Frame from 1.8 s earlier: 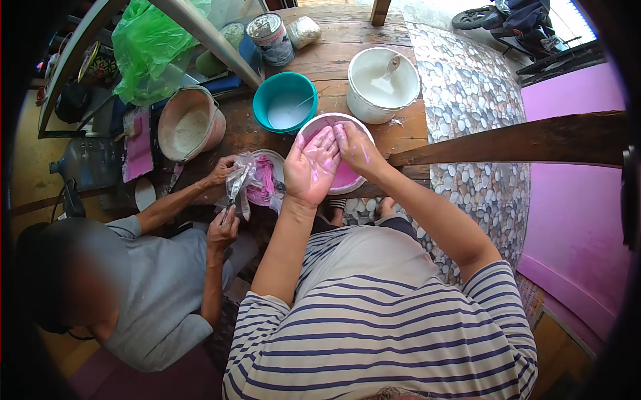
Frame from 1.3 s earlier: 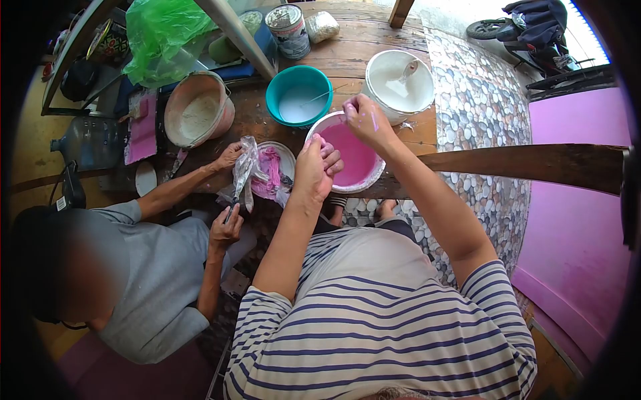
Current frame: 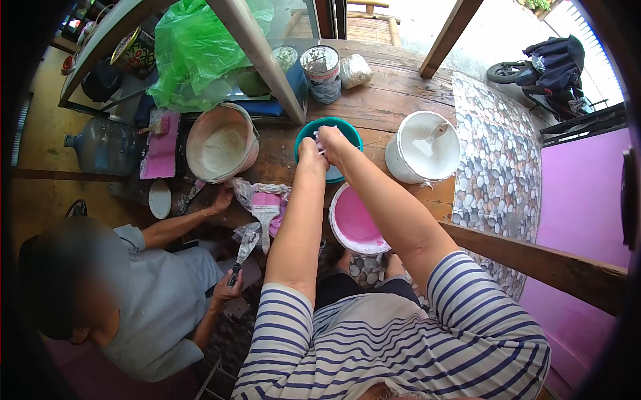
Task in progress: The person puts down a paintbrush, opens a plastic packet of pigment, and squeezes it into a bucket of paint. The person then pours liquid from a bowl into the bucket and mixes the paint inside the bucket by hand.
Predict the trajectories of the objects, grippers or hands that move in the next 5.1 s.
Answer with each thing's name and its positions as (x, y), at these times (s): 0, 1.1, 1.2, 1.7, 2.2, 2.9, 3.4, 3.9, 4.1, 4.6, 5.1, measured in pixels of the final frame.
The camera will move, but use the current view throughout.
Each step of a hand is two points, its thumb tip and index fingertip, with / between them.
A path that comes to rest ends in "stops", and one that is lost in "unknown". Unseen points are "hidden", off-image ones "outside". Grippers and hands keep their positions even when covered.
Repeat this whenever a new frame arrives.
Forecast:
left hand: (313, 136)/(321, 130) (312, 123)/(327, 130) (330, 129)/(336, 136) (308, 119)/(323, 123) (339, 142)/(332, 134) (296, 143)/(313, 136) (293, 137)/(301, 137) (301, 134)/(317, 130) (318, 144)/(329, 144) (357, 195)/(375, 192) (350, 187)/(363, 182)
right hand: (318, 129)/(312, 135) (315, 157)/(314, 145) (316, 153)/(317, 144) (312, 145)/(316, 137) (317, 132)/(313, 145) (324, 133)/(317, 135) (322, 130)/(315, 131) (317, 130)/(327, 132) (325, 146)/(337, 152) (360, 211)/(355, 198) (360, 208)/(353, 194)

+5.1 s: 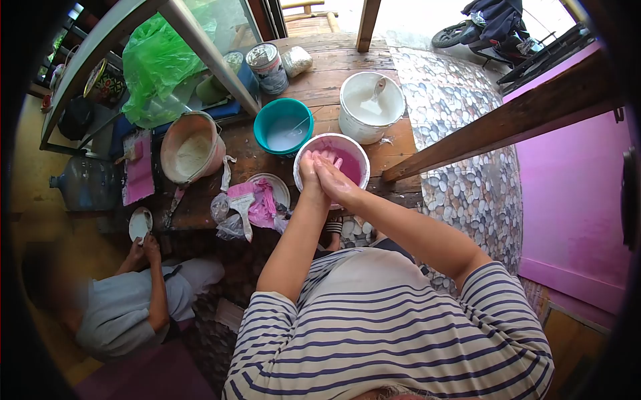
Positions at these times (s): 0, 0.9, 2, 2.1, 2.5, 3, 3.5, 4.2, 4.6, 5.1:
left hand: (307, 150)/(320, 147) (344, 154)/(343, 152) (370, 184)/(369, 172) (371, 178)/(370, 171) (367, 185)/(370, 171) (343, 153)/(349, 154) (341, 158)/(335, 142) (353, 186)/(345, 150) (357, 178)/(347, 147) (334, 145)/(336, 148)
right hand: (317, 160)/(311, 154) (330, 175)/(327, 156) (327, 184)/(324, 172) (327, 184)/(323, 173) (330, 182)/(327, 173) (330, 179)/(326, 173) (336, 146)/(333, 156) (327, 144)/(322, 157) (346, 137)/(338, 150) (332, 156)/(333, 155)

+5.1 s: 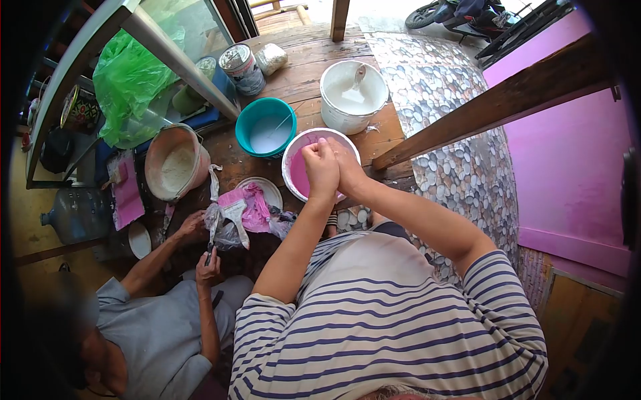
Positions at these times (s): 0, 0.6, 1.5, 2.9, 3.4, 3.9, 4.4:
left hand: (321, 141)/(323, 143) (335, 139)/(322, 140) (344, 139)/(339, 118) (331, 153)/(318, 135) (269, 177)/(272, 174) (270, 222)/(264, 231) (268, 216)/(262, 221)
right hand: (320, 152)/(321, 150) (318, 159)/(321, 146) (340, 123)/(322, 132) (316, 159)/(315, 155) (318, 160)/(322, 153) (296, 210)/(301, 206) (282, 221)/(282, 216)

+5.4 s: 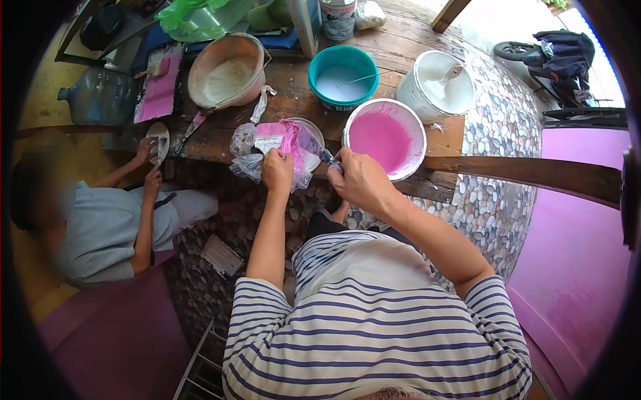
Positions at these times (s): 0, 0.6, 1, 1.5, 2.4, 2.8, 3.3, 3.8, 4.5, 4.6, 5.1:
black-handled putty knife: (330, 160) (423, 153) (422, 161) (417, 153) (414, 164) (423, 183) (406, 184) (425, 172) (423, 162) (415, 175) (421, 191)
left hand: (287, 153)/(280, 155) (355, 132)/(349, 127) (378, 150)/(372, 134) (382, 162)/(375, 143) (396, 170)/(393, 148) (403, 174)/(403, 151) (402, 169)/(402, 148) (401, 166)/(406, 148) (401, 163)/(400, 142) (404, 164)/(403, 144) (407, 171)/(408, 149)
right hand: (335, 166)/(347, 164) (435, 164)/(439, 158) (422, 169)/(428, 164) (418, 170)/(419, 169) (412, 175)/(415, 169) (421, 187)/(426, 186) (405, 189)/(410, 189) (421, 178)/(427, 180) (422, 181)/(421, 175) (418, 189)/(418, 181) (420, 196)/(422, 193)

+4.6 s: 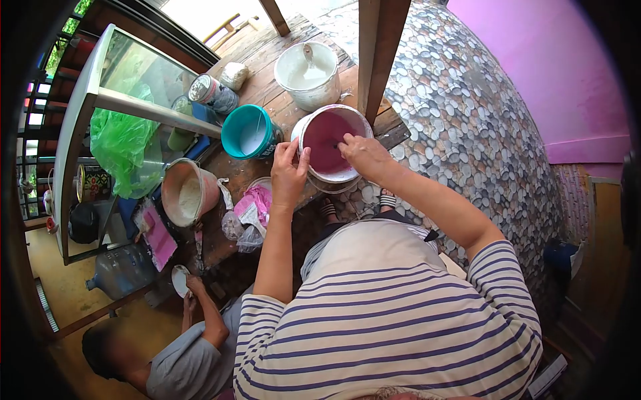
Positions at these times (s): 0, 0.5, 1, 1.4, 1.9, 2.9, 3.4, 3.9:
black-handled putty knife: (337, 146) (353, 152) (348, 154) (348, 141) (343, 161) hidden hidden hidden
right hand: (349, 152)/(344, 148) (357, 155)/(358, 152) (351, 157)/(357, 155) (351, 147)/(356, 142) (345, 162)/(351, 159) (352, 158)/(359, 158) (351, 164)/(355, 162) (353, 149)/(358, 146)

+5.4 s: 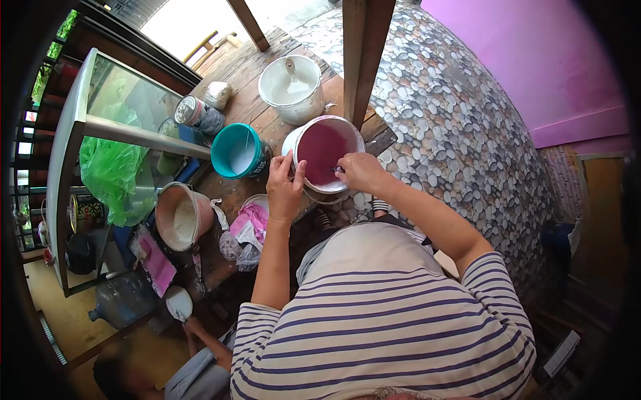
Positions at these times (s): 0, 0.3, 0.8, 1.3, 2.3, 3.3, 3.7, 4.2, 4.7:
black-handled putty knife: (338, 170) (332, 146) (333, 148) (336, 148) (337, 168) (342, 171) (339, 162) (345, 166) (344, 171)
right hand: (338, 173)/(344, 169) (335, 152)/(339, 148) (338, 154)/(340, 152) (337, 151)/(342, 150) (336, 171)/(339, 164) (343, 174)/(345, 170) (340, 167)/(339, 162) (346, 170)/(345, 167) (345, 170)/(348, 169)

